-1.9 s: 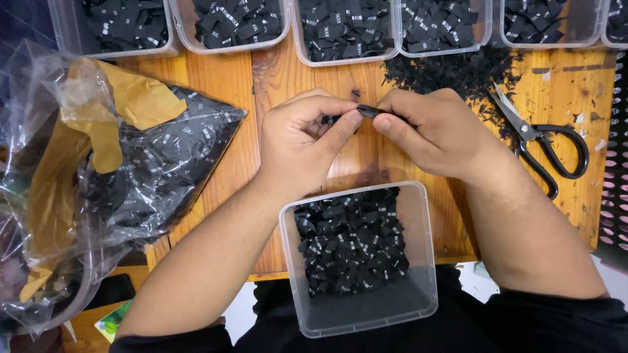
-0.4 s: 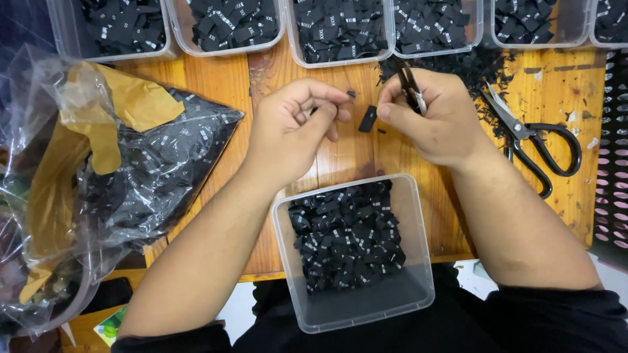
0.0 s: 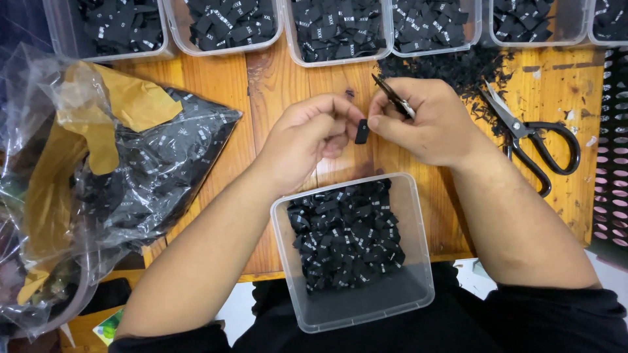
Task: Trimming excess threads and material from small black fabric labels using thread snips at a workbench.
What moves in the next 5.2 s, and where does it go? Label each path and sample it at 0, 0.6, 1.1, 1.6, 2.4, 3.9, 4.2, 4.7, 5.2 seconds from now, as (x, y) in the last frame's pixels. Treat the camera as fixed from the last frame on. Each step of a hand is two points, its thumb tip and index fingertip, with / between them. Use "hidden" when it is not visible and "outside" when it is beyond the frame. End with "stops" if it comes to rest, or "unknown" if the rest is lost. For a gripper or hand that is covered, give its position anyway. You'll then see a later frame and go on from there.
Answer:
thread snips with black blades and white handle: (395, 99) (396, 95) (394, 101) (399, 93) (368, 97) (357, 102) (357, 102) (402, 91) (403, 81)
small black fabric label: (362, 131) (349, 104) (358, 117) (360, 108) (341, 91) (344, 96) (345, 95) (348, 101) (357, 105)
left hand: (337, 128)/(362, 119) (347, 108)/(338, 94) (360, 120)/(353, 101) (354, 108)/(354, 98) (334, 91)/(338, 82) (338, 96)/(339, 88) (339, 97)/(340, 88) (343, 99)/(349, 83) (345, 102)/(347, 91)
right hand: (371, 118)/(373, 117) (371, 121)/(367, 109) (369, 123)/(368, 115) (375, 113)/(369, 99) (369, 106)/(356, 110) (362, 110)/(361, 122) (362, 109)/(363, 124) (369, 97)/(371, 90) (372, 93)/(372, 90)

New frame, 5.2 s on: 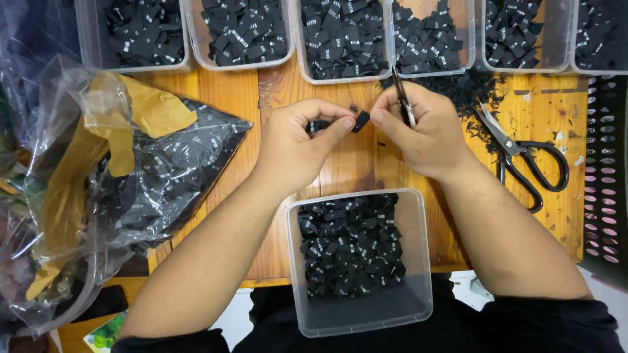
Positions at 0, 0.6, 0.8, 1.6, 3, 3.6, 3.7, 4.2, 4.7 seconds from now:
thread snips with black blades and white handle: (403, 100) (401, 96) (398, 97) (390, 118) (393, 116) (402, 118) (404, 107) (394, 113) (379, 118)
small black fabric label: (317, 126) (321, 128) (325, 136) hidden (357, 142) (353, 125) (354, 124) (359, 127) (351, 116)
left hand: (350, 118)/(352, 108) (357, 118)/(359, 108) (363, 139)/(362, 132) (322, 136)/(350, 87) (354, 129)/(363, 115) (348, 123)/(349, 112) (349, 123)/(348, 108) (356, 129)/(354, 113) (344, 119)/(348, 109)
right hand: (375, 109)/(375, 107) (378, 110)/(377, 114) (376, 109)/(375, 113) (362, 130)/(363, 119) (364, 133)/(363, 130) (368, 126)/(365, 115) (376, 114)/(371, 113) (365, 131)/(365, 122) (364, 120)/(363, 126)

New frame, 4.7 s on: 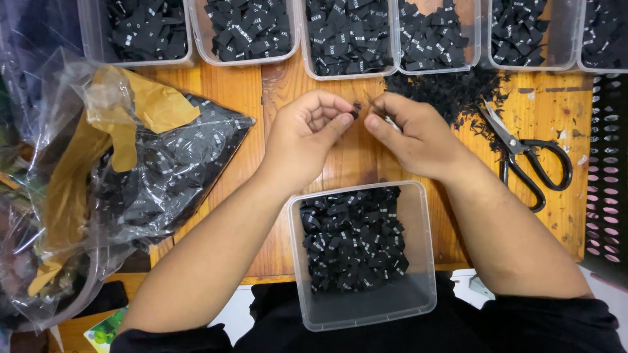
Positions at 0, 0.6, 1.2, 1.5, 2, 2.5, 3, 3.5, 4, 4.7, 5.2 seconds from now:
thread snips with black blades and white handle: (383, 115) (367, 115) (364, 117) (363, 116) (362, 117) (363, 116) (374, 111) (371, 114) stops
right hand: (367, 117)/(366, 123) (378, 118)/(378, 142) (371, 120)/(374, 141) (370, 118)/(374, 142) (370, 116)/(374, 145) (371, 116)/(372, 142) (381, 110)/(378, 143) (376, 115)/(378, 139) stops

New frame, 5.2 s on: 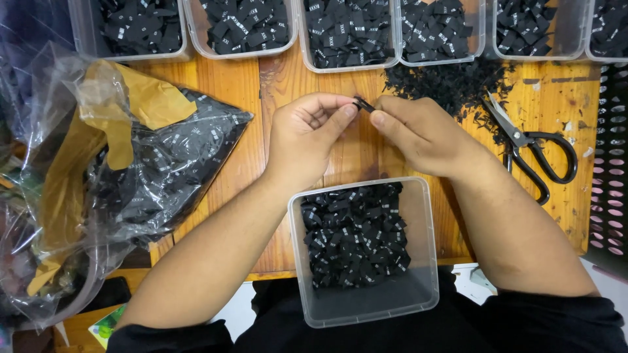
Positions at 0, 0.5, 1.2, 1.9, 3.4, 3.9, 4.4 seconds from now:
thread snips with black blades and white handle: (370, 109) (370, 113) (368, 112) (370, 112) (364, 111) (378, 100) (392, 99)
left hand: (351, 106)/(353, 98) (351, 107)/(353, 100) (352, 108)/(354, 100) (350, 107)/(353, 102) (350, 107)/(350, 102) (348, 104)/(350, 93) (346, 102)/(348, 75)
right hand: (380, 109)/(382, 135) (373, 113)/(379, 136) (372, 114)/(380, 136) (374, 114)/(382, 135) (369, 110)/(379, 136) (382, 103)/(381, 128) (357, 120)/(357, 108)

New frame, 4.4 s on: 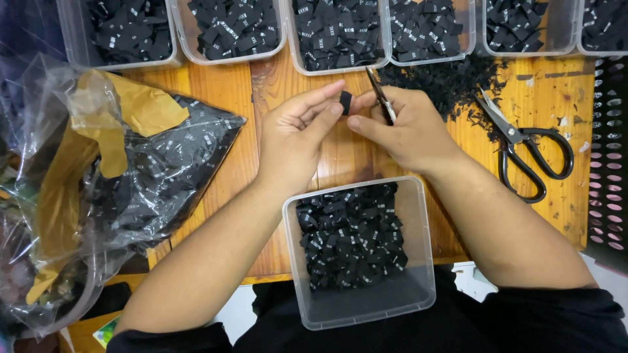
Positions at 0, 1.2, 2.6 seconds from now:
small black fabric label: (345, 102) (350, 114) hidden
left hand: (336, 104)/(337, 77) (343, 117)/(333, 113) (275, 110)/(284, 99)
right hand: (349, 121)/(348, 109) (363, 121)/(362, 113) (377, 115)/(381, 86)

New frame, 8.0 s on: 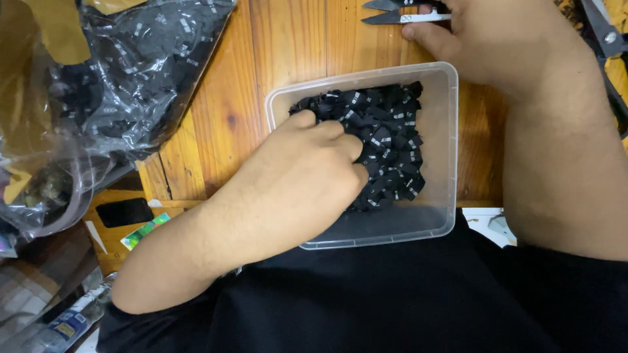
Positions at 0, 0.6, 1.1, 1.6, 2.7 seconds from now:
thread snips with black blades and white handle: hidden hidden outside (414, 126) (466, 11)
small black fabric label: hidden hidden hidden (368, 133) (402, 39)
left hand: (340, 175)/(335, 191) (338, 180)/(340, 193) (372, 153)/(365, 160) (368, 132)/(367, 135) (405, 17)/(400, 39)

